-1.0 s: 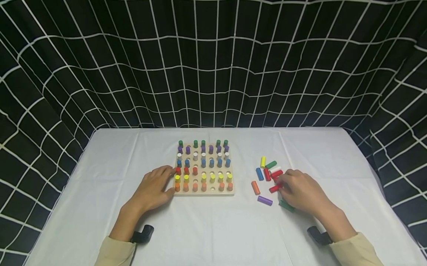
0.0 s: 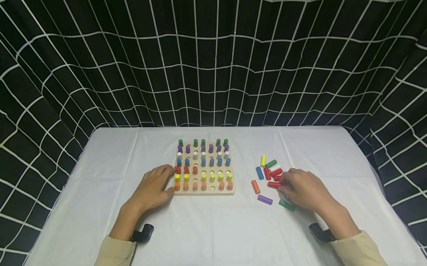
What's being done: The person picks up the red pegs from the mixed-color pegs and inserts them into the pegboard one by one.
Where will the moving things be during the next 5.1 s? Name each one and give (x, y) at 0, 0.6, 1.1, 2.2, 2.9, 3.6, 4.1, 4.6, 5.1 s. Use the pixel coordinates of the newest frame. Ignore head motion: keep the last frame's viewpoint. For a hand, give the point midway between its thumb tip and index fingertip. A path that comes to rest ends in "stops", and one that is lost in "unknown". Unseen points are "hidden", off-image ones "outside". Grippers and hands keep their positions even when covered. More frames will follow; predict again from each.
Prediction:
red wooden peg: (274, 185) (277, 183) (271, 179) (244, 172) (228, 169) (215, 167) (207, 168) (204, 169) (204, 169)
right hand: (282, 181) (279, 177) (275, 175) (251, 167) (236, 163) (225, 162) (216, 163) (213, 165) (212, 166)

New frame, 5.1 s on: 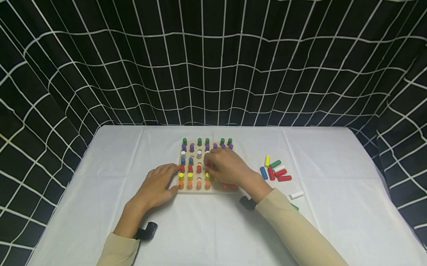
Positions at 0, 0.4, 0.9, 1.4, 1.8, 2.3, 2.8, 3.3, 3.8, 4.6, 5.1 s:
right hand: (216, 165) (216, 166) (224, 165) (237, 166) (249, 166) (261, 168) (273, 170) (285, 171) (289, 175) (293, 177) (293, 175)

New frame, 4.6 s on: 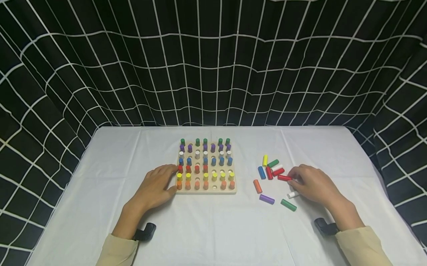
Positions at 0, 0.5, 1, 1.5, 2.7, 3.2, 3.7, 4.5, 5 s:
red wooden peg: (284, 178) (284, 178) (282, 179) (276, 175) (245, 170) (235, 166) (221, 168) (214, 168) (214, 169)
right hand: (291, 176) (291, 174) (288, 173) (281, 170) (252, 164) (241, 164) (228, 163) (222, 165) (224, 165)

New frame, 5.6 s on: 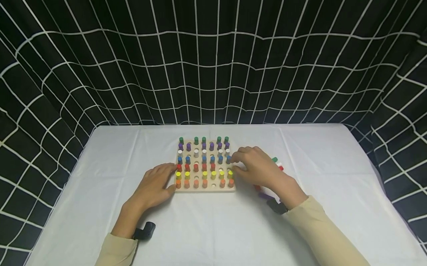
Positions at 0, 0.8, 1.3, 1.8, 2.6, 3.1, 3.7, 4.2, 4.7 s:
right hand: (240, 162) (267, 166) (278, 170) (281, 169) (285, 172) (289, 174) (290, 172) (289, 170) (283, 170)

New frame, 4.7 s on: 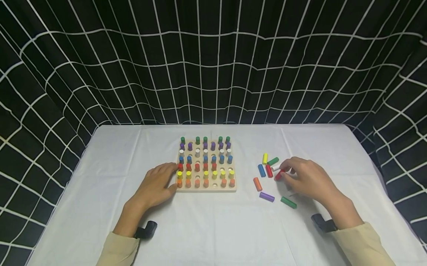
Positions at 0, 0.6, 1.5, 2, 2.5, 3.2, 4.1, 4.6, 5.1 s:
red wooden peg: (280, 175) (269, 173) (247, 166) (233, 165) (226, 166) (222, 167) stops
right hand: (284, 170) (274, 166) (254, 162) (240, 161) (233, 161) (229, 163) (229, 162) (246, 158) (261, 160)

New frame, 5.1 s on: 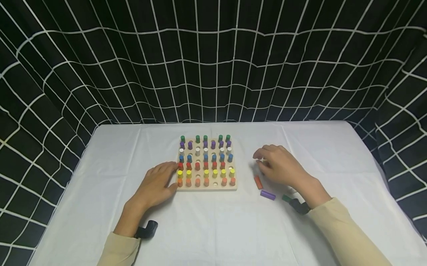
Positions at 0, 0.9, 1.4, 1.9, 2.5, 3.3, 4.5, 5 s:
red wooden peg: hidden (269, 171) (269, 168) (270, 168) (270, 168) (269, 169) (257, 165) (247, 162)
right hand: (262, 158) (275, 164) (275, 165) (278, 166) (276, 164) (275, 163) (262, 159) (253, 158)

